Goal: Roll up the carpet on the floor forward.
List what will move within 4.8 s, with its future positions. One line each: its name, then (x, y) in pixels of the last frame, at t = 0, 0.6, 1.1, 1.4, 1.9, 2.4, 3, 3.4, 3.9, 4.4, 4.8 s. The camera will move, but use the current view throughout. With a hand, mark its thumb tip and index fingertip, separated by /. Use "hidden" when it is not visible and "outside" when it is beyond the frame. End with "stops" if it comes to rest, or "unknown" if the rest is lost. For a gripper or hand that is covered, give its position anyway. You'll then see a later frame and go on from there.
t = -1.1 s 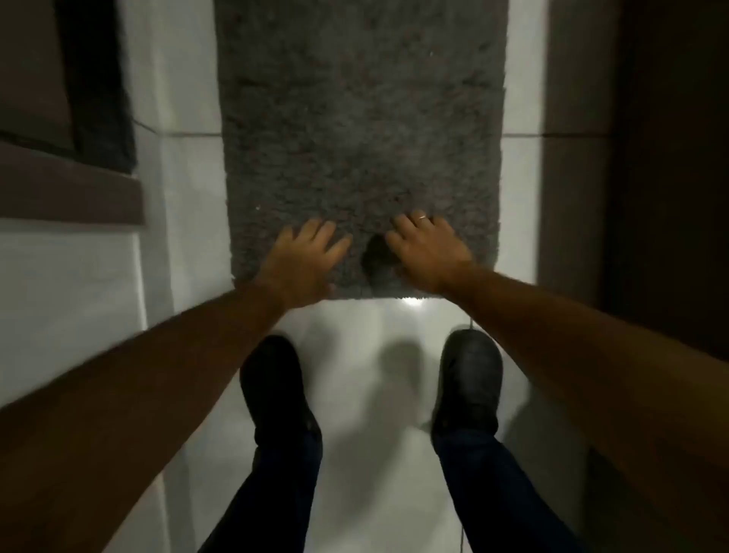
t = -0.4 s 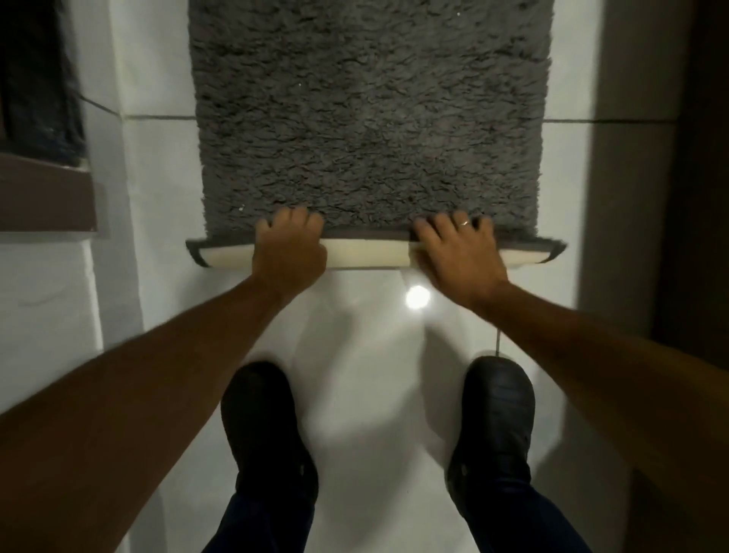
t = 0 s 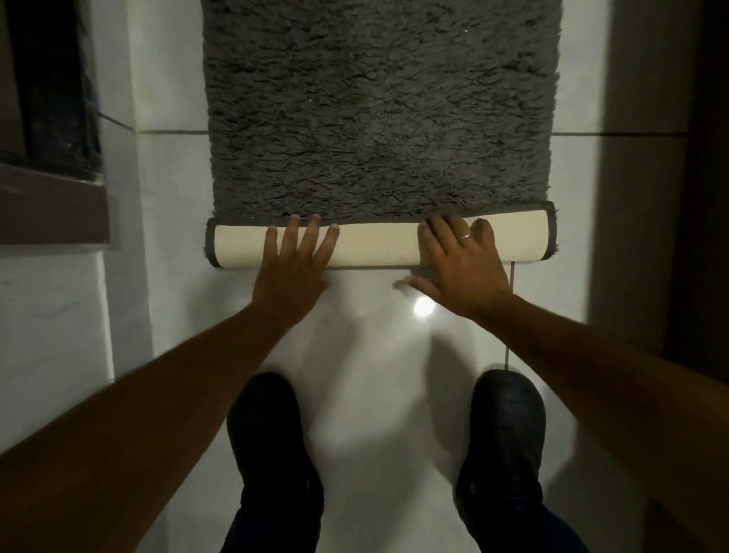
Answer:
gray shaggy carpet with cream backing: (382, 135) (384, 134) (381, 116) (382, 101) (381, 84) (379, 146) (377, 103) (379, 97) (392, 226) (394, 182) (397, 177)
left hand: (324, 283)/(325, 228) (315, 263)/(323, 242) (342, 248)/(339, 190) (333, 200)/(330, 170) (316, 199)/(330, 145) (317, 289)/(325, 231) (353, 211)/(320, 113) (311, 195)/(313, 121) (321, 302)/(333, 235) (352, 237)/(324, 132) (343, 224)/(328, 113)
right hand: (417, 271)/(434, 229) (438, 265)/(441, 239) (431, 259)/(442, 197) (427, 201)/(461, 160) (455, 198)/(454, 147) (449, 292)/(452, 242) (421, 239)/(460, 159) (446, 191)/(456, 125) (448, 316)/(456, 246) (416, 191)/(451, 138) (357, 172)/(377, 116)

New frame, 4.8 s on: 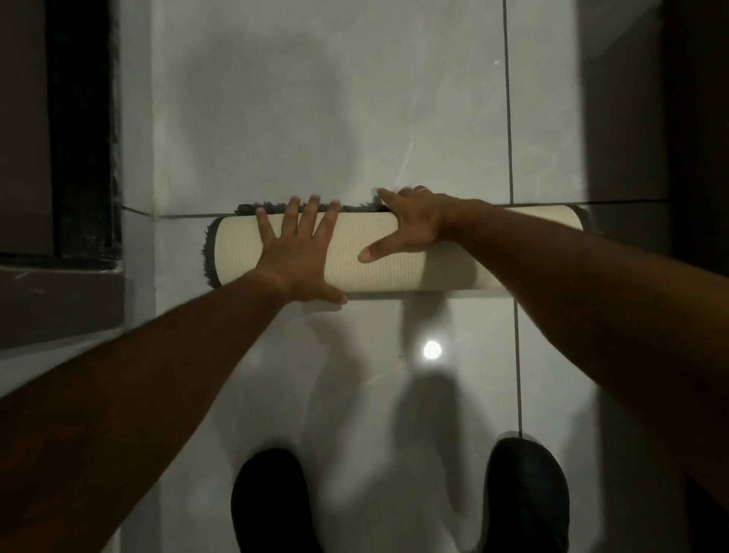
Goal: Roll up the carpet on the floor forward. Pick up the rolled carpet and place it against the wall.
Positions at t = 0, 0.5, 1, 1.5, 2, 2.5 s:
gray shaggy carpet with cream backing: (399, 251) (401, 248) hidden hidden hidden outside
left hand: (348, 298)/(332, 199) (352, 266)/(283, 190) unknown

